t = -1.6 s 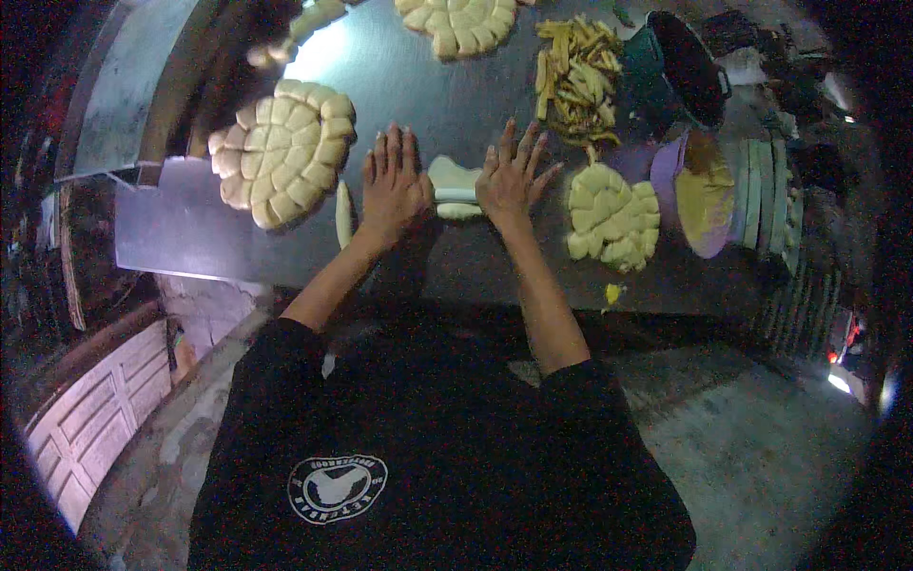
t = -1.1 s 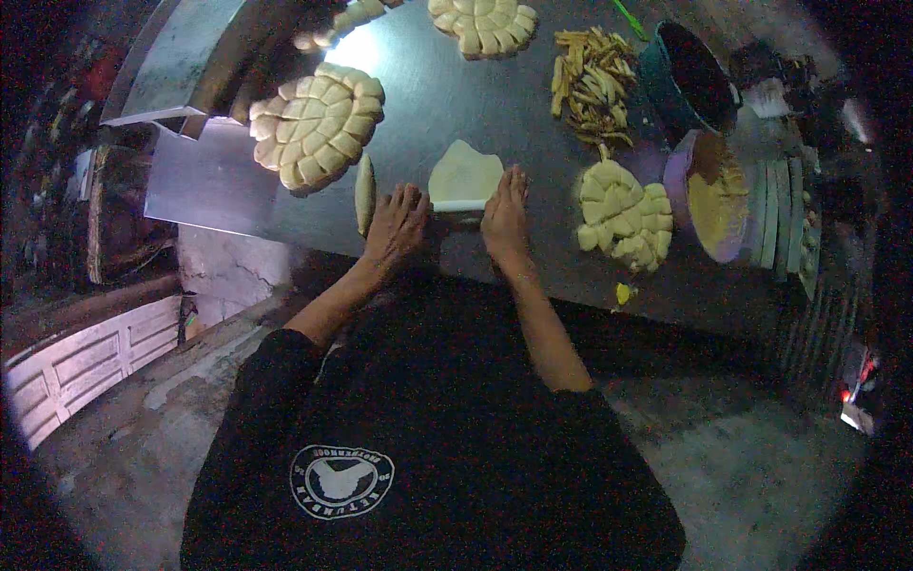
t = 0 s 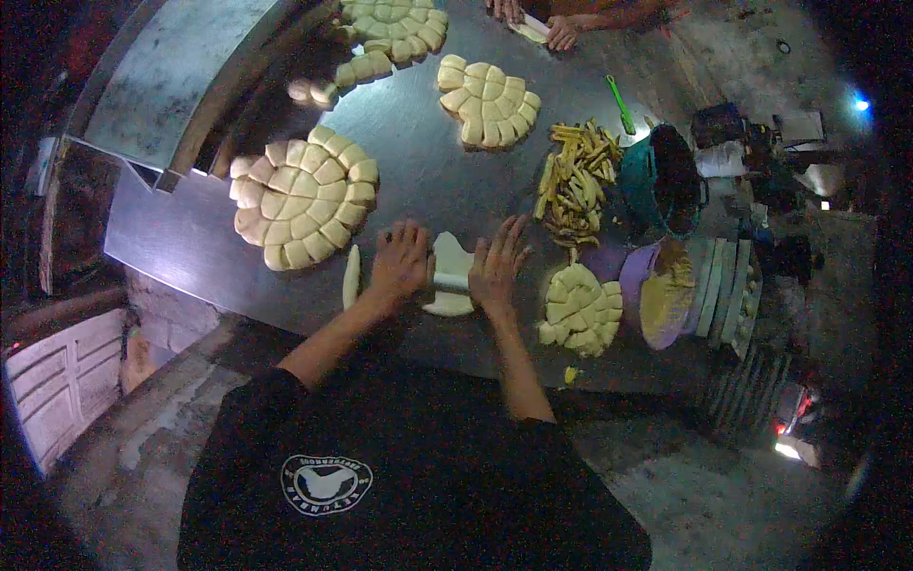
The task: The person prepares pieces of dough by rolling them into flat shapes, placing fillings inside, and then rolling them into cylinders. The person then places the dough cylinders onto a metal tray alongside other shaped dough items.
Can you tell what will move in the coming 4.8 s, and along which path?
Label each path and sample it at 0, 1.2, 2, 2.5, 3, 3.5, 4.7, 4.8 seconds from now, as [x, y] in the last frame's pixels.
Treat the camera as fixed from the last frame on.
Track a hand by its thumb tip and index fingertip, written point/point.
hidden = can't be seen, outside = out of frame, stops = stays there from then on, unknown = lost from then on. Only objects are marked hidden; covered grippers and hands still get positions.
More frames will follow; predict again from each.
white rolling pin: [451, 281] [462, 243] [476, 151] stops
pale dough piece: [451, 271] [451, 291] [445, 258] [452, 269] [454, 247] [458, 233] [304, 256] [317, 261]
left hand: [430, 242]/[423, 220] [436, 199]/[430, 175] [407, 289]/[415, 272] [433, 318]/[439, 284] [423, 286]/[433, 249] [441, 244]/[434, 227] [313, 254]/[289, 238] [317, 279]/[293, 262]
right hand: [482, 239]/[508, 214] [503, 204]/[533, 189] [440, 302]/[445, 290] [442, 305]/[458, 275] [472, 273]/[481, 246] [466, 242]/[464, 225] [549, 361]/[561, 341] [552, 379]/[573, 361]

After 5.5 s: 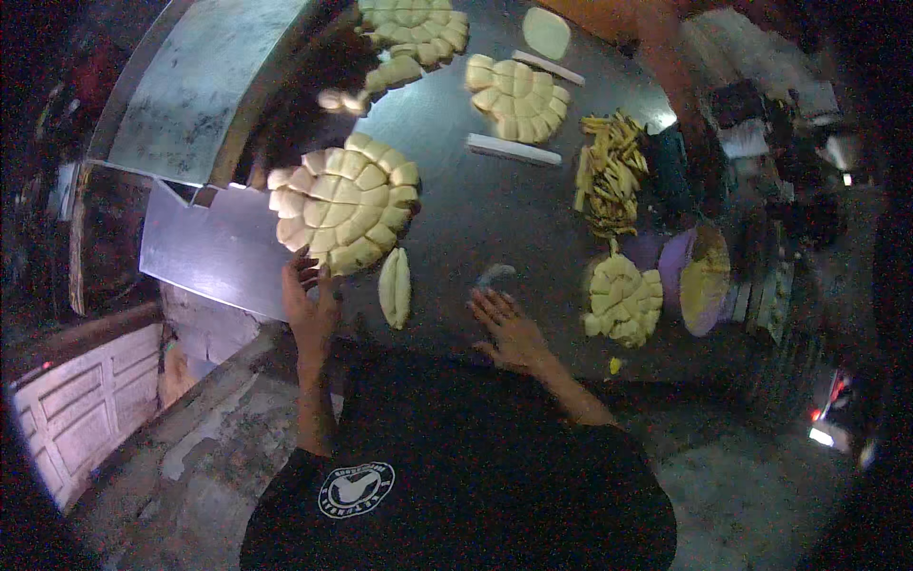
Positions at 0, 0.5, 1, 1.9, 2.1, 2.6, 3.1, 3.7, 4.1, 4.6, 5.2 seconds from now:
pale dough piece: [405, 174] [367, 144] [359, 140] [642, 385] [664, 353] [711, 202] [680, 191] [707, 278] [675, 338] [646, 375] [612, 358]
banana strip: hidden hidden hidden hidden hidden hidden [606, 224] [714, 292] [649, 341] [643, 368] hidden
left hand: [323, 266]/[308, 249] [270, 271]/[253, 258] [302, 254]/[290, 232] [637, 394]/[640, 345] [641, 361]/[652, 320] [571, 224]/[584, 205] [595, 228]/[595, 217] [698, 292]/[707, 283] [654, 305]/[652, 329] [636, 369]/[627, 361] [600, 373]/[599, 335]
right hand: [476, 329]/[476, 287] [391, 148]/[387, 133] [378, 129]/[368, 126] [669, 403]/[683, 348] [685, 372]/[681, 335] [713, 205]/[709, 192] [695, 164]/[667, 172] [716, 279]/[705, 255] [688, 335]/[680, 315] [653, 378]/[659, 355] [623, 366]/[627, 345]

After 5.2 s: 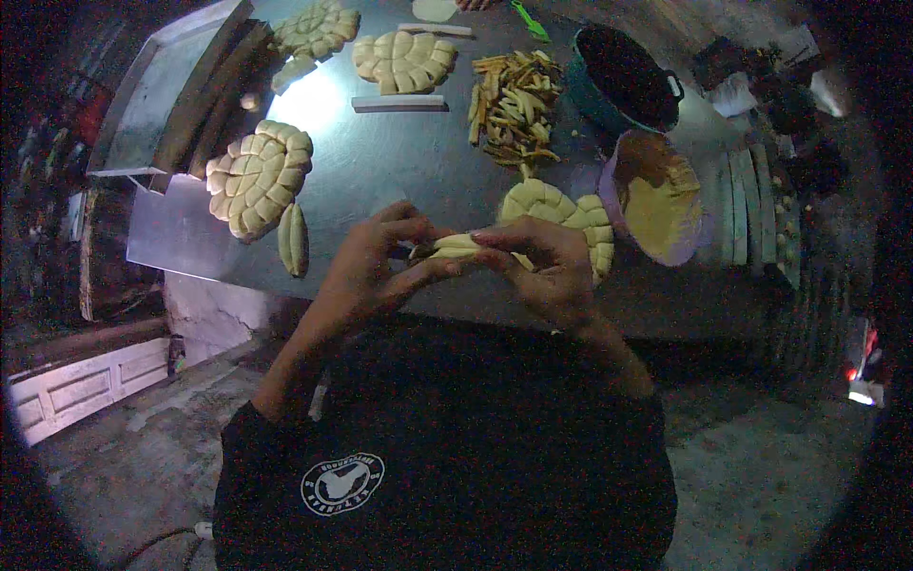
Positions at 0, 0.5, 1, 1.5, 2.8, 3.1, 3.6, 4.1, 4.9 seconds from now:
white rolling pin: [399, 103] [399, 103] [399, 103] [399, 103] [377, 209] [376, 191] [397, 210] [420, 180] [393, 244]
pale dough piece: [455, 248] [398, 237] [404, 226] [398, 220] [383, 214] [395, 216] [398, 204] [409, 215] [392, 214]
left hand: [451, 273]/[441, 227] [382, 238]/[383, 229] [385, 212]/[356, 173] [383, 218]/[344, 179] [358, 213]/[345, 202] [352, 185]/[339, 181] [370, 208]/[374, 194] [398, 175]/[394, 169] [371, 255]/[353, 232]
right hand: [482, 261]/[478, 231] [402, 237]/[412, 230] [416, 222]/[449, 208] [416, 221]/[447, 203] [401, 213]/[395, 198] [387, 154]/[389, 120] [416, 220]/[414, 198] [451, 144]/[475, 121] [430, 216]/[438, 186]

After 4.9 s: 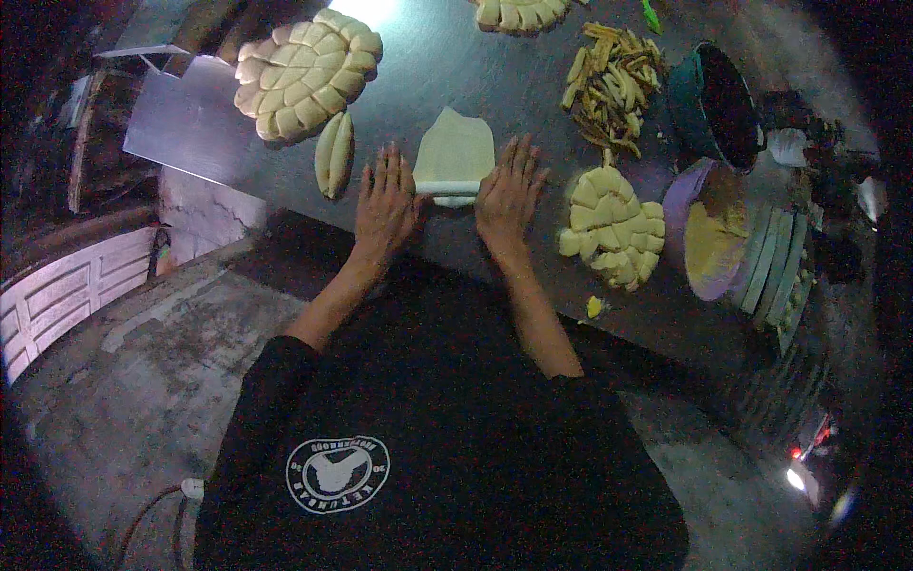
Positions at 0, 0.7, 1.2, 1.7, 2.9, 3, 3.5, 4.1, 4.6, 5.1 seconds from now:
white rolling pin: [447, 187] [467, 118] [466, 35] stops
rolled dough cylinder: [342, 154] [342, 154] [342, 154] [342, 154] [342, 154] [342, 154] [336, 168] [330, 157] [125, 2] [215, 19]
pale dough piece: [327, 153] [327, 153] [327, 153] [327, 153] [327, 153] [327, 153] [325, 169] [320, 159] [128, 4] [215, 17]
pale dough piece: [454, 154] [460, 171] [456, 156] [459, 136] [375, 168] [367, 170] [351, 169] [349, 155] outside [229, 24]
left hand: [417, 192]/[403, 162] [439, 60]/[427, 46] [423, 226]/[432, 186] [427, 191]/[422, 147] [363, 186]/[348, 164] [361, 190]/[340, 173] [339, 203]/[318, 183] [332, 187]/[316, 171] [163, 91]/[144, 86] [211, 4]/outside
right hand: [496, 169]/[512, 139] [510, 66]/[539, 47] [463, 209]/[470, 171] [480, 182]/[498, 144] [385, 150]/[368, 142] [374, 148]/[357, 138] [335, 140]/[335, 127] [319, 129]/[318, 113] outside outside

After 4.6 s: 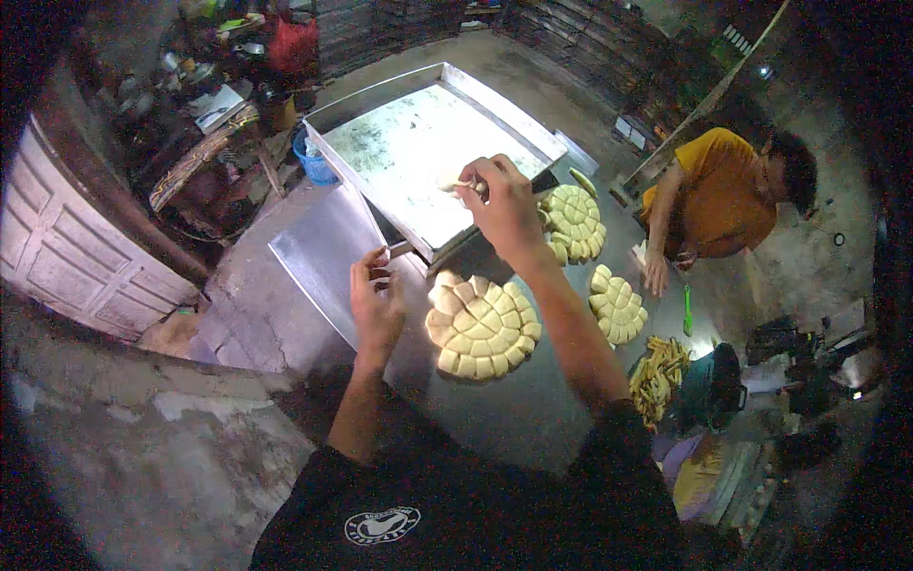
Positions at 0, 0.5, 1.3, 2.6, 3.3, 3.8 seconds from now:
rolled dough cylinder: [458, 183] [437, 224] [448, 221] stops
pale dough piece: [448, 180] [432, 216] hidden hidden [436, 217] [436, 217]
pale dough piece: [469, 187] [440, 233] hidden hidden [454, 229] [454, 229]
pale dough piece: hidden hidden hidden [547, 334] [515, 289] [546, 316]
left hand: [400, 274]/[382, 248] [435, 200]/[437, 193] [550, 309]/[555, 291] [537, 428]/[546, 416] [439, 325]/[441, 315] [511, 348]/[504, 322]
right hand: [464, 191]/[471, 180] [522, 236]/[518, 228] [554, 453]/[570, 441] [544, 445]/[566, 433] [524, 280]/[525, 273] [543, 327]/[544, 306]

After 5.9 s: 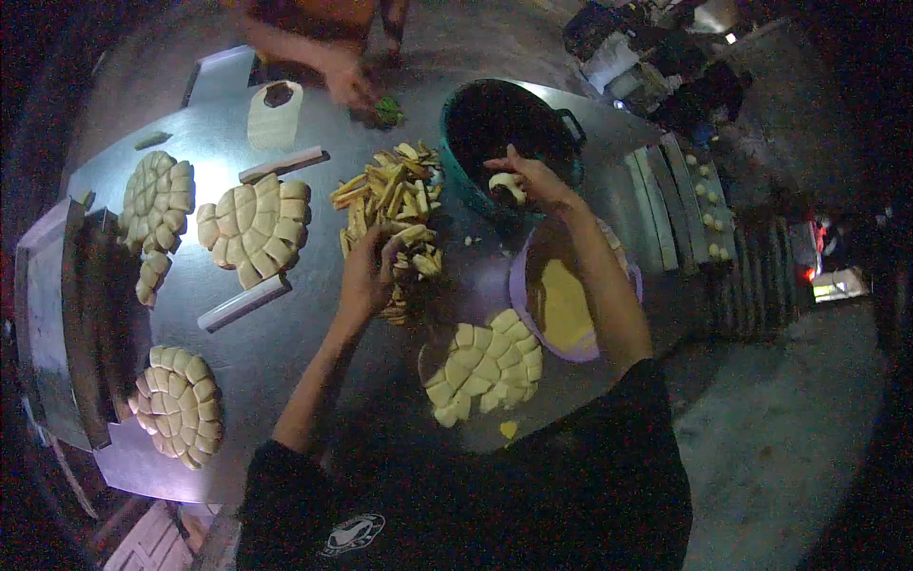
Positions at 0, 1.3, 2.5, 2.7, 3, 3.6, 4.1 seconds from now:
white rolling pin: [244, 303] [244, 303] [244, 303] [244, 303] [244, 303] [244, 303] [268, 412]
pale dough piece: [506, 186] [406, 485] [343, 417] [339, 409] [330, 401] [305, 389] [305, 389]
banana strip: [407, 234] [425, 534] hidden hidden hidden hidden hidden
left hand: [397, 245]/[402, 232] [399, 555]/[401, 535] [298, 425]/[287, 414] [289, 409]/[254, 386] [293, 402]/[251, 370] [273, 400]/[228, 389] [264, 422]/[242, 413]
right hand: [507, 154]/[490, 166] [458, 525]/[435, 486] [321, 419]/[336, 406] [324, 404]/[343, 385] [303, 392]/[315, 363] [282, 332]/[286, 304] [298, 399]/[287, 382]

